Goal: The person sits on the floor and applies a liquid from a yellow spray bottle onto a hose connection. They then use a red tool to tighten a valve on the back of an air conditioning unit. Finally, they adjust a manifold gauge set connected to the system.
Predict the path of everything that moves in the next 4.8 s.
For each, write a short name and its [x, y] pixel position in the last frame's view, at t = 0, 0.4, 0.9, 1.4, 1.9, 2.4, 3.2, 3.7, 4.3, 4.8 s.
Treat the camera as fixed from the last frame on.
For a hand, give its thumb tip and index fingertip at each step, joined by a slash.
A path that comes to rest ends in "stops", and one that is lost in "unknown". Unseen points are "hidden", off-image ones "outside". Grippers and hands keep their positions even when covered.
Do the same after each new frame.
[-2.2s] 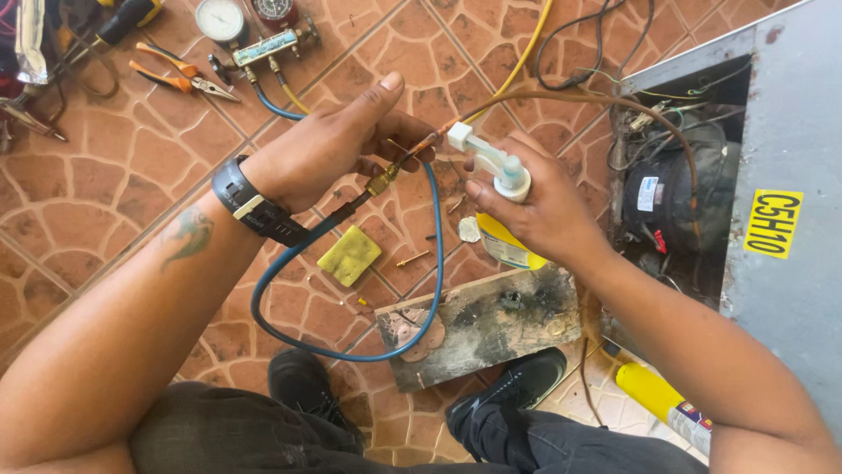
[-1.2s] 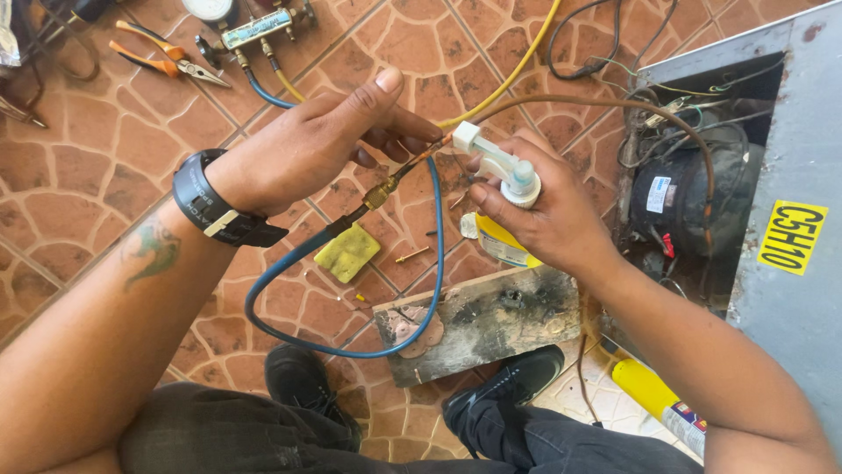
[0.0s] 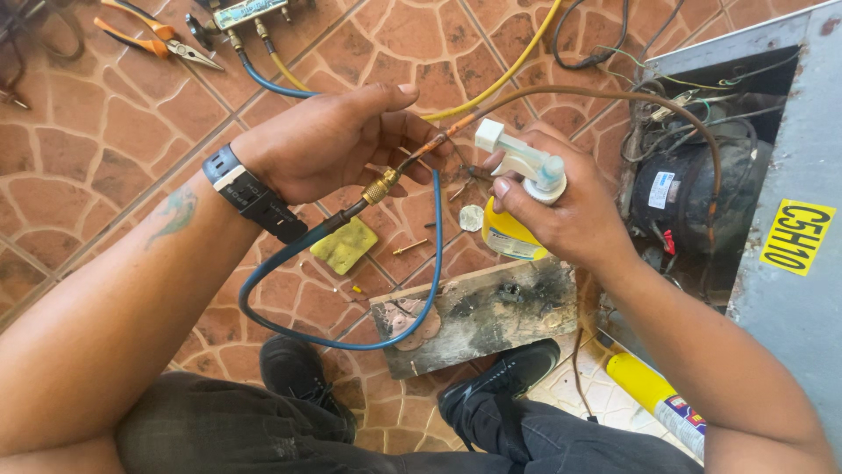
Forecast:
yellow spray bottle: [520, 215] [522, 214] [511, 209] [506, 210] [506, 210] [516, 209] [527, 193] [547, 187] stops
left hand: [407, 91]/[448, 155] [402, 82]/[436, 143] [403, 81]/[435, 140] [399, 82]/[437, 140] [401, 79]/[440, 137] [395, 75]/[441, 133] [395, 74]/[439, 135] [390, 69]/[434, 123] [394, 124]/[429, 124] [380, 109]/[418, 113]
right hand: [497, 188]/[491, 175] [501, 187]/[495, 175] [481, 183]/[482, 168] [467, 180]/[479, 163] [465, 184]/[475, 174] [471, 186]/[476, 163] [503, 156]/[504, 121] [535, 139]/[537, 117] [525, 149]/[526, 127] [525, 149]/[527, 128]

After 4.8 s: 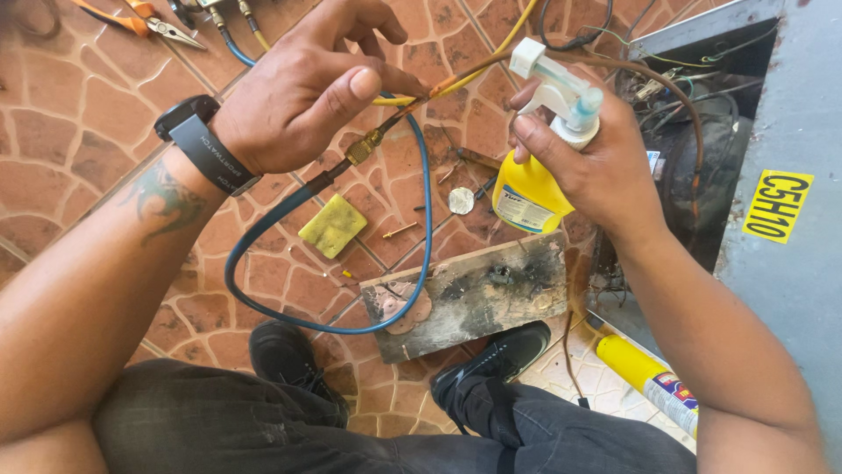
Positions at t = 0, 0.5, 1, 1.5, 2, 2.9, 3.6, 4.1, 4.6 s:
yellow spray bottle: [541, 171] [541, 174] [527, 171] [581, 187] [580, 197] [563, 190] [577, 192] stops
left hand: [367, 83]/[408, 91] [364, 39]/[400, 65] [403, 67]/[405, 71] [408, 31]/[409, 24] [540, 143]/[558, 114] [525, 225]/[533, 200] [501, 175]/[500, 169] [524, 186]/[529, 182] [491, 209]/[495, 205]
right hand: [519, 127]/[521, 105] [524, 133]/[525, 107] [519, 197]/[530, 154] [580, 193]/[608, 155] [579, 200]/[604, 181] [547, 208]/[581, 179] [561, 245]/[576, 210] [577, 282]/[573, 286] [658, 229]/[670, 224]

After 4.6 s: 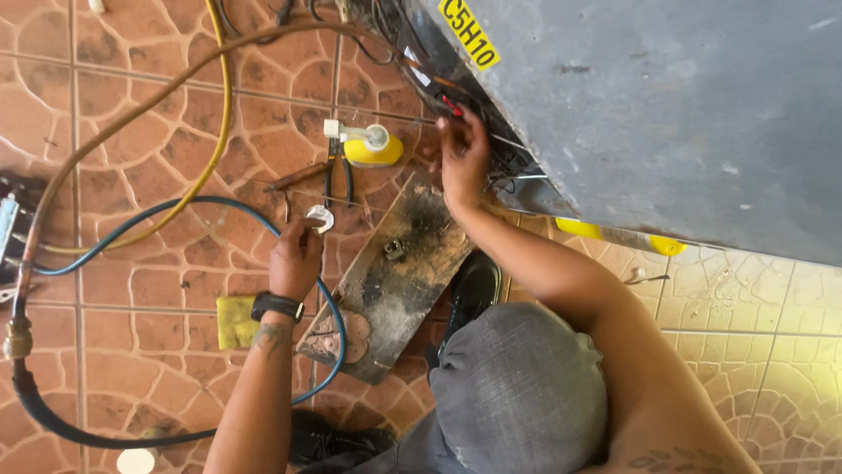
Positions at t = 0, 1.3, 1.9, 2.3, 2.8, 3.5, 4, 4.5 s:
small red tool: [451, 105] [449, 123] [421, 164] [405, 171] [425, 171] [442, 177] [447, 170] [430, 189]
left hand: [314, 234]/[317, 227] [441, 136]/[435, 124] [419, 167]/[420, 169] [402, 174]/[410, 175] [420, 171]/[423, 175] [430, 165]/[432, 169] [431, 162]/[438, 167] [415, 201]/[410, 191]
right hand: [442, 126]/[457, 107] [453, 137]/[454, 136] [455, 138]/[434, 147] [441, 135]/[424, 137] [437, 178]/[435, 171] [464, 194]/[454, 192] [473, 189]/[469, 182] [457, 195]/[435, 189]

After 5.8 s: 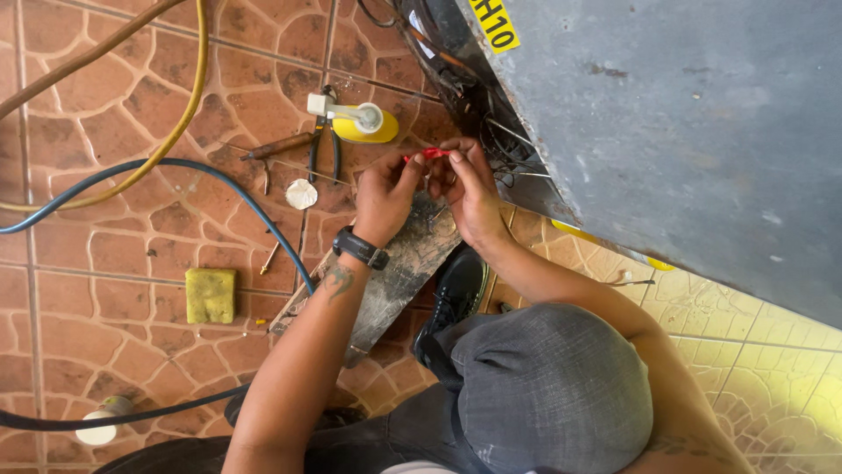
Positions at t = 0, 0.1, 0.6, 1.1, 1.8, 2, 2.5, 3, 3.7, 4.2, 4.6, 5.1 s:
small red tool: [430, 154] [436, 145] [445, 113] [448, 103] [450, 98] [459, 103] [460, 105] [460, 105] [454, 92] [451, 92] [449, 97] [449, 99]
left hand: [417, 161]/[423, 157] [427, 152]/[431, 146] [443, 119]/[444, 106] [450, 110]/[449, 96] [447, 104]/[449, 90] [446, 101]/[449, 93] [446, 103]/[450, 96] [451, 111]/[458, 101] [455, 118]/[456, 106] [456, 109]/[452, 101] [448, 99]/[445, 95] [431, 114]/[440, 86]
right hand: [457, 157]/[448, 152] [458, 151]/[451, 142] [467, 132]/[458, 126] [461, 128]/[455, 113] [464, 125]/[456, 106] [462, 126]/[456, 111] [463, 125]/[457, 108] [460, 123]/[452, 105] [461, 119]/[456, 104] [458, 114]/[448, 101] [449, 105]/[432, 99] [455, 137]/[450, 121]

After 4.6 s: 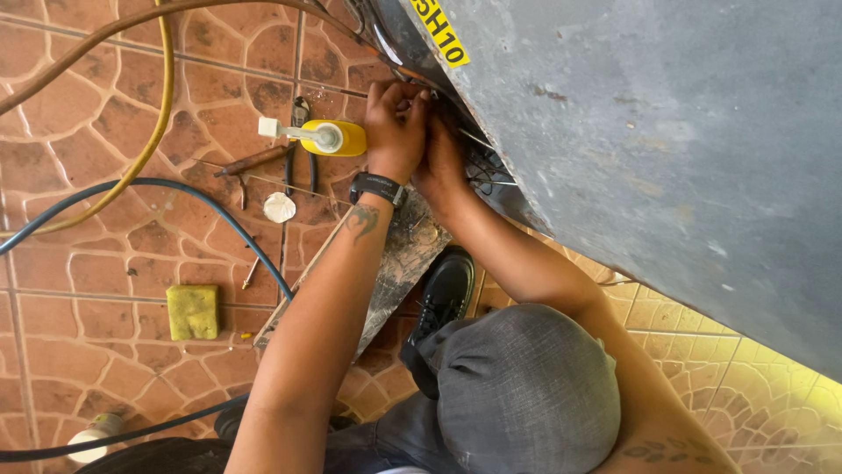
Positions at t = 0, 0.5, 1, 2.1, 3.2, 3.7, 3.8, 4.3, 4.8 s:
left hand: [425, 95]/[422, 92] [407, 113]/[415, 82] [402, 173]/[391, 117] [394, 185]/[382, 134] [410, 96]/[412, 88] [413, 104]/[411, 103] [415, 102]/[412, 105] [416, 93]/[429, 98] [413, 92]/[428, 99]
right hand: [429, 101]/[411, 95] [435, 136]/[430, 119] [428, 121]/[420, 98] [419, 121]/[411, 97] [422, 107]/[422, 85] [427, 108]/[422, 89] [428, 108]/[422, 87] [430, 117]/[430, 84] [424, 122]/[429, 92]

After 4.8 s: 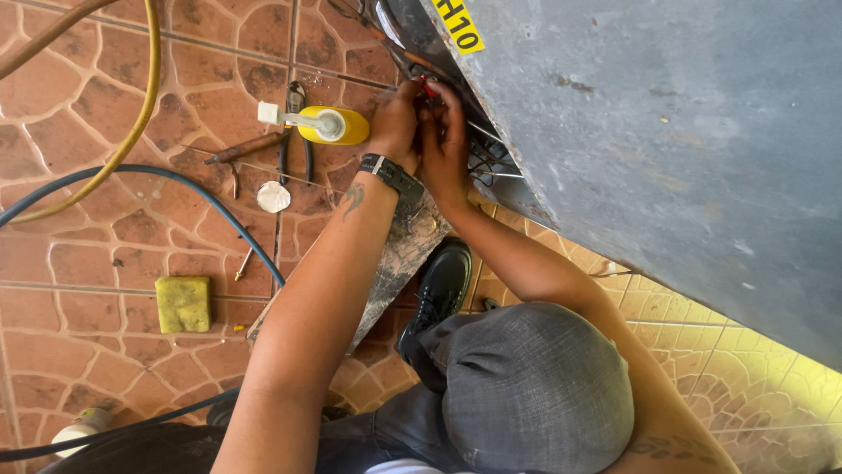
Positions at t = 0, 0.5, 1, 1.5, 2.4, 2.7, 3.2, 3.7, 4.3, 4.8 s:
thin copper capillary tube: hidden hidden [482, 217] [482, 217] [485, 205] [465, 180] [464, 176] [462, 174] [451, 175] [455, 175]
left hand: [414, 80]/[428, 88] [408, 70]/[426, 86] [415, 72]/[426, 83] [418, 106]/[436, 105] [449, 139]/[460, 124] [441, 155]/[449, 145] [431, 185]/[436, 173] [413, 177]/[422, 167] [434, 186]/[430, 167] [427, 188]/[435, 173]
right hand: [425, 113]/[431, 82] [418, 130]/[435, 87] [422, 176]/[433, 151] [422, 201]/[423, 192] [471, 217]/[467, 224] [475, 195]/[468, 181] [474, 193]/[469, 189] [481, 180]/[477, 185] [465, 184]/[464, 185] [464, 162]/[466, 165]

